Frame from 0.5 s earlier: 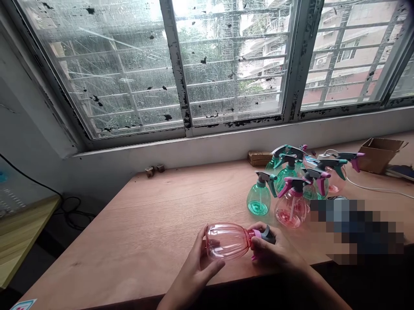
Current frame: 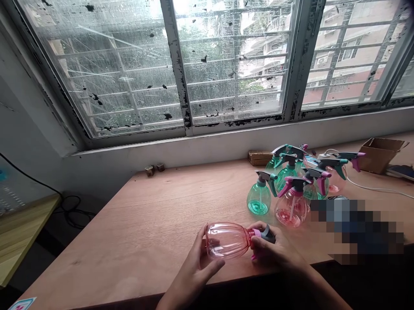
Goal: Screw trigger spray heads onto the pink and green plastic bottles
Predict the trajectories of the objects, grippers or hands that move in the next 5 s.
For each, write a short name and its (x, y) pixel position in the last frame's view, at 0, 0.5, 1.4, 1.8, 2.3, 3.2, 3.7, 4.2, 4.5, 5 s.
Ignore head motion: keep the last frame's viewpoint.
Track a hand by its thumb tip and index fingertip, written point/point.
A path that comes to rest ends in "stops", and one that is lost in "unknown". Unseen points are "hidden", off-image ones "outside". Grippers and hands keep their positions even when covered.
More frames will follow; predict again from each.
left hand: (220, 258)/(208, 225) (220, 258)/(206, 220) (224, 266)/(207, 220) (222, 260)/(205, 221) (223, 264)/(205, 220) (224, 264)/(208, 219) (218, 257)/(208, 221) (221, 259)/(206, 220) stops
right hand: (251, 238)/(249, 235) (250, 238)/(248, 235) (253, 236)/(250, 234) (252, 237)/(251, 236) (250, 241)/(251, 247) (251, 239)/(249, 244) (251, 240)/(250, 244) stops

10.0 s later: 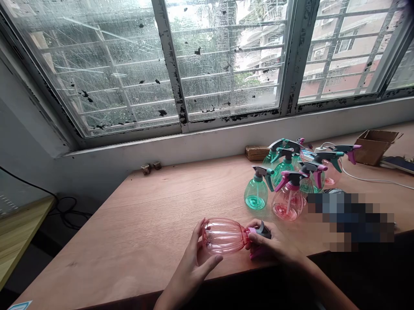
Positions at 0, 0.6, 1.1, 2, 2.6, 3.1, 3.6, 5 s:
left hand: (218, 253)/(205, 219) (220, 256)/(206, 218) (219, 257)/(205, 217) (217, 251)/(208, 224) (213, 243)/(209, 217) (209, 240)/(208, 221) (209, 240)/(209, 226) (209, 240)/(209, 225)

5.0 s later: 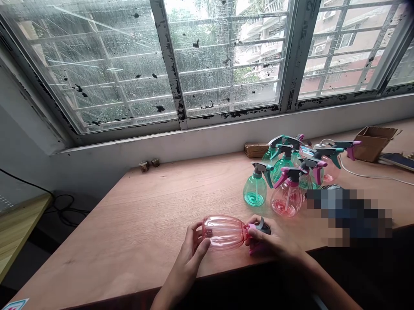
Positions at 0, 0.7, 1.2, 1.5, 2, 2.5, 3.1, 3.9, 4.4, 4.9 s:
left hand: (208, 237)/(207, 222) (208, 236)/(207, 222) (208, 236)/(207, 222) (208, 236)/(207, 222) (209, 237)/(209, 216) (210, 242)/(207, 219) (209, 240)/(207, 233) (213, 245)/(202, 214) (207, 237)/(204, 214) (212, 244)/(206, 215)
right hand: (248, 230)/(249, 233) (248, 229)/(249, 232) (249, 229)/(248, 233) (249, 229)/(249, 233) (249, 229)/(248, 231) (249, 229)/(247, 229) (249, 229)/(249, 231) (248, 229)/(244, 225) (249, 230)/(249, 233) (249, 228)/(249, 229)

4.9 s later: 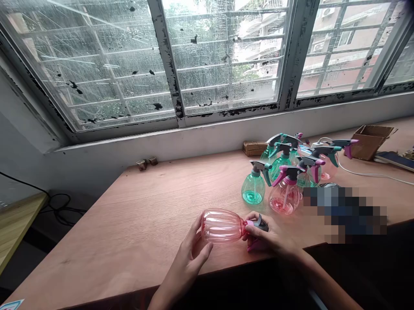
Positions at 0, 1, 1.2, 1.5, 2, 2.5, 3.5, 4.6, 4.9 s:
pink plastic spray bottle with pink and grey trigger head: (225, 226) (224, 229) (225, 229) (226, 228) (228, 233) (226, 264) (240, 244) (237, 181) (237, 181)
left hand: (211, 242)/(204, 214) (208, 235)/(206, 215) (215, 242)/(206, 214) (217, 248)/(203, 211) (224, 257)/(210, 213) (203, 247)/(208, 220) (244, 266)/(231, 219) (232, 203)/(226, 190) (198, 253)/(197, 229)
right hand: (247, 226)/(247, 227) (248, 229)/(247, 231) (247, 228)/(247, 229) (248, 226)/(248, 229) (248, 228)/(250, 231) (250, 264)/(247, 256) (261, 232)/(265, 214) (241, 235)/(237, 215) (241, 238)/(237, 218)

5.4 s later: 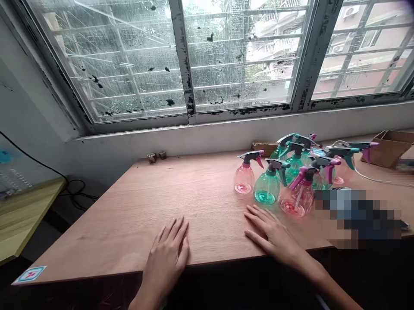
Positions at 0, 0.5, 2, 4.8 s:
pink plastic bottle: (297, 199) (297, 199) (270, 224) (165, 195)
pink and grey trigger spray head: (306, 174) (306, 174) (279, 182) (247, 209)
left hand: (187, 240)/(193, 221) (188, 239)/(193, 221) (238, 256)/(227, 217) unknown
right hand: (248, 232)/(244, 214) (247, 231)/(244, 213) (259, 175)/(277, 199) (257, 180)/(254, 172)

